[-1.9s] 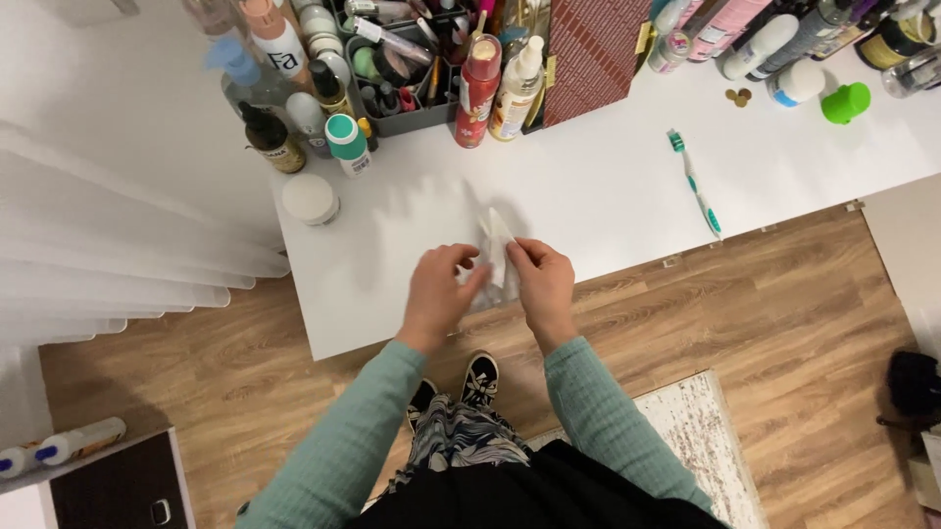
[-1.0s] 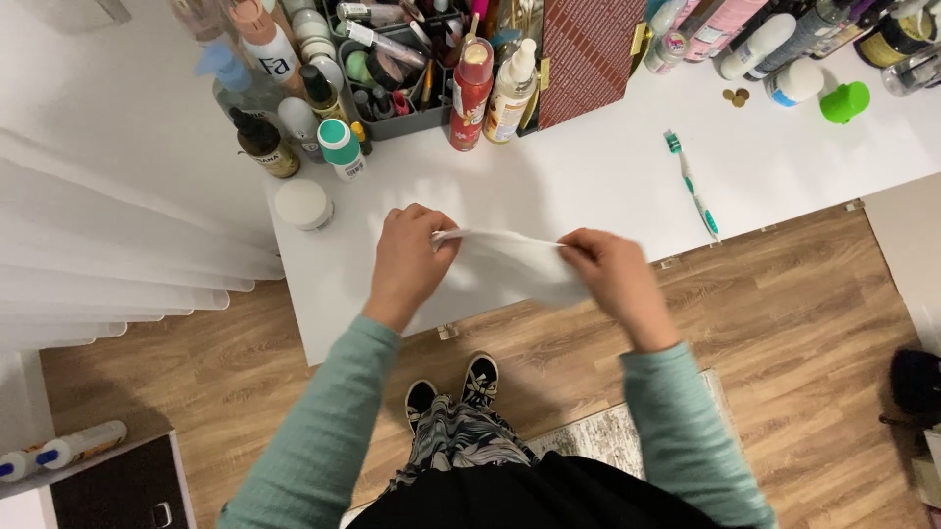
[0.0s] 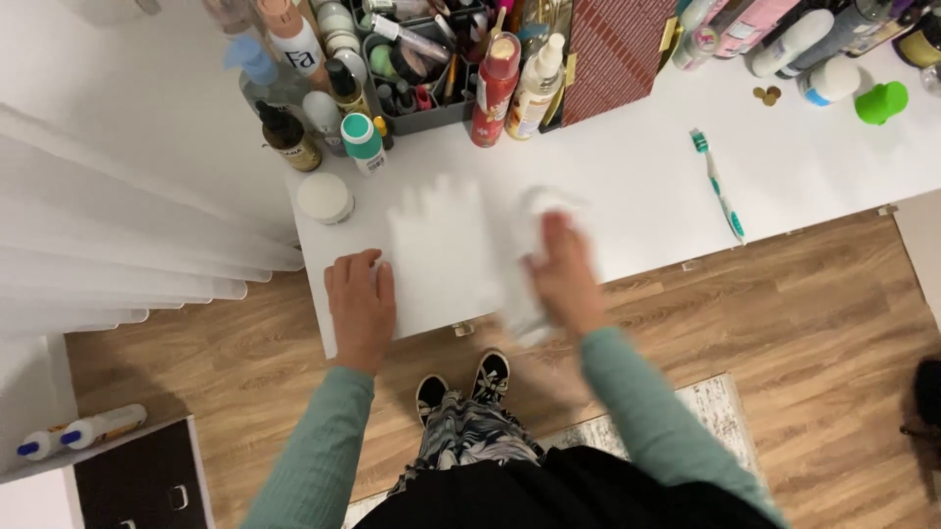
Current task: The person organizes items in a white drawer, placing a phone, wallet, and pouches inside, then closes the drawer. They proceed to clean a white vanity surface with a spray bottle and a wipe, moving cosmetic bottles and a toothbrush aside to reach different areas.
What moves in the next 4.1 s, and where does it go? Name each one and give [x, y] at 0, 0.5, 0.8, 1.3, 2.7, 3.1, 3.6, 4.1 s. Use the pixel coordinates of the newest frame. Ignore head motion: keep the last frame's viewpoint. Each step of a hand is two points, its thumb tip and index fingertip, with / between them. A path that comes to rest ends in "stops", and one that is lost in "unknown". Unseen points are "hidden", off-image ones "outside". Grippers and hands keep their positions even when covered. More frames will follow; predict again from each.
white wipe: [535, 272] [538, 243] [579, 264] [473, 313] [511, 188] [481, 128] [473, 170] [559, 167]
red spray can: [494, 91] [494, 91] [494, 91] [494, 91] [479, 85] [398, 161] [388, 165] [386, 172]
left hand: [380, 265]/[378, 255] [402, 265]/[399, 256] [398, 265]/[398, 258] [390, 264]/[397, 258] [492, 115]/[464, 78] [420, 174]/[386, 154] [404, 179]/[372, 166] [557, 99]/[534, 45]
right hand: [525, 261]/[543, 220] [525, 230]/[559, 192] [569, 247]/[590, 206] [475, 281]/[475, 256] [497, 209]/[498, 175] [456, 160]/[475, 125] [475, 188]/[467, 163] [520, 182]/[523, 149]

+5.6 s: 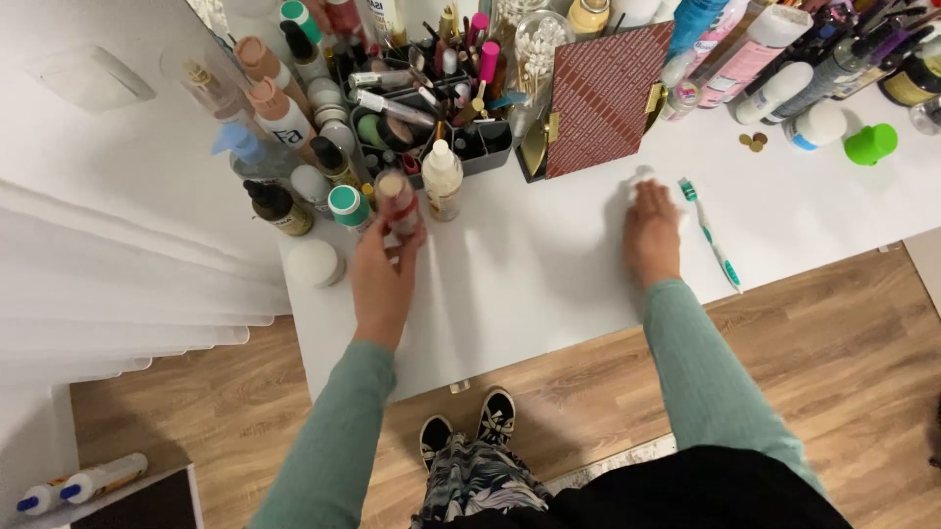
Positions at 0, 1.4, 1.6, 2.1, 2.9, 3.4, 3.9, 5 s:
white wipe: [641, 185] hidden [586, 302] [769, 238] [738, 170] [666, 140] [662, 141] [813, 175]
red spray can: [398, 206] [422, 187] stops
green and white toothbrush: [709, 235] [709, 235] [709, 235] [653, 205] [585, 228] [529, 228] [520, 220] [515, 241]
left hand: [411, 237]/[383, 217] [610, 320]/[609, 310] [721, 279]/[702, 278] [680, 216]/[676, 228] [608, 233]/[602, 236] [553, 251]/[547, 247] [548, 240]/[540, 232] [678, 212]/[678, 199]
right hand: [628, 211]/[637, 187] [552, 357]/[551, 350] [587, 361]/[580, 317] [764, 265]/[752, 238] [755, 198]/[731, 186] [669, 161]/[651, 144] [659, 164]/[639, 147] [805, 212]/[794, 193]

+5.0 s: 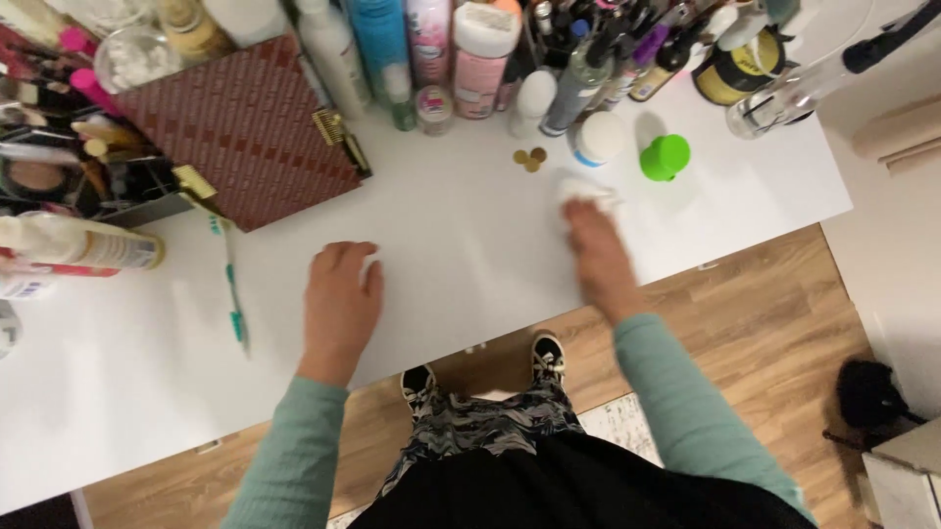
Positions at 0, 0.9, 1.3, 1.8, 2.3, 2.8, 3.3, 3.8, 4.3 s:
white wipe: [584, 197] [803, 193] [848, 168] [889, 138] [896, 139] [913, 134] [733, 202] [783, 106] [711, 82]
clear spray bottle with black trigger: [794, 97] [794, 97] [800, 71] [689, 249] [703, 280] [684, 286] [602, 235] [539, 233] [525, 234]
left hand: [372, 263]/[373, 247] [662, 198]/[665, 172] [920, 73]/[888, 12] [813, 200]/[787, 180] [805, 220]/[785, 212] [767, 219]/[752, 224] [668, 172]/[655, 156] [599, 223]/[541, 195] [684, 213]/[669, 176]
right hand: [575, 239]/[566, 217] [767, 237]/[745, 201] [772, 205]/[771, 176] [823, 173]/[824, 148] [836, 167]/[826, 147] [855, 163]/[844, 146] [696, 237]/[676, 212] [739, 135]/[736, 111] [671, 114]/[669, 89]

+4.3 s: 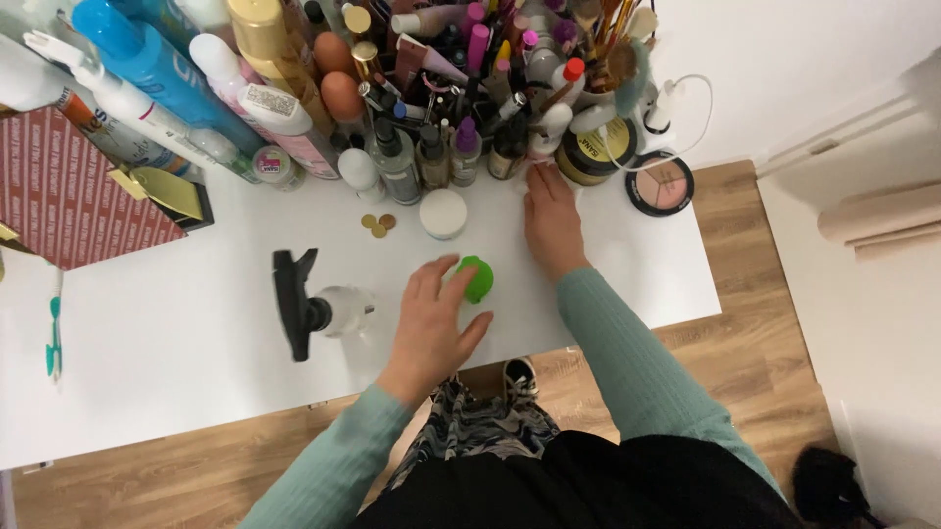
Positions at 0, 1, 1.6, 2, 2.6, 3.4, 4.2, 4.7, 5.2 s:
white wipe: [535, 175] [508, 189] [556, 259] [556, 259] [530, 248] [514, 276] [546, 179] [539, 151] [579, 240]
white and pink roll-on deodorant: [548, 131] [548, 131] [548, 131] [548, 131] [559, 160] [462, 272] [494, 269] [505, 247] [533, 191]
dark glass pump bottle: [507, 141] [507, 141] [511, 122] [503, 135] [493, 143] stops
left hand: [485, 308]/[471, 269] [481, 229]/[465, 203] [531, 138]/[513, 122] [531, 150]/[515, 139] [530, 261]/[528, 257] [499, 269]/[455, 259] [527, 277]/[483, 255] [533, 254]/[490, 229] [549, 209]/[517, 173]
right hand: [531, 194]/[531, 168] [488, 217]/[475, 203] [543, 176]/[540, 166] [528, 237]/[532, 235] [573, 191]/[575, 164] [516, 279]/[503, 260] [540, 210]/[530, 182] [542, 159]/[527, 151] [593, 246]/[571, 244]

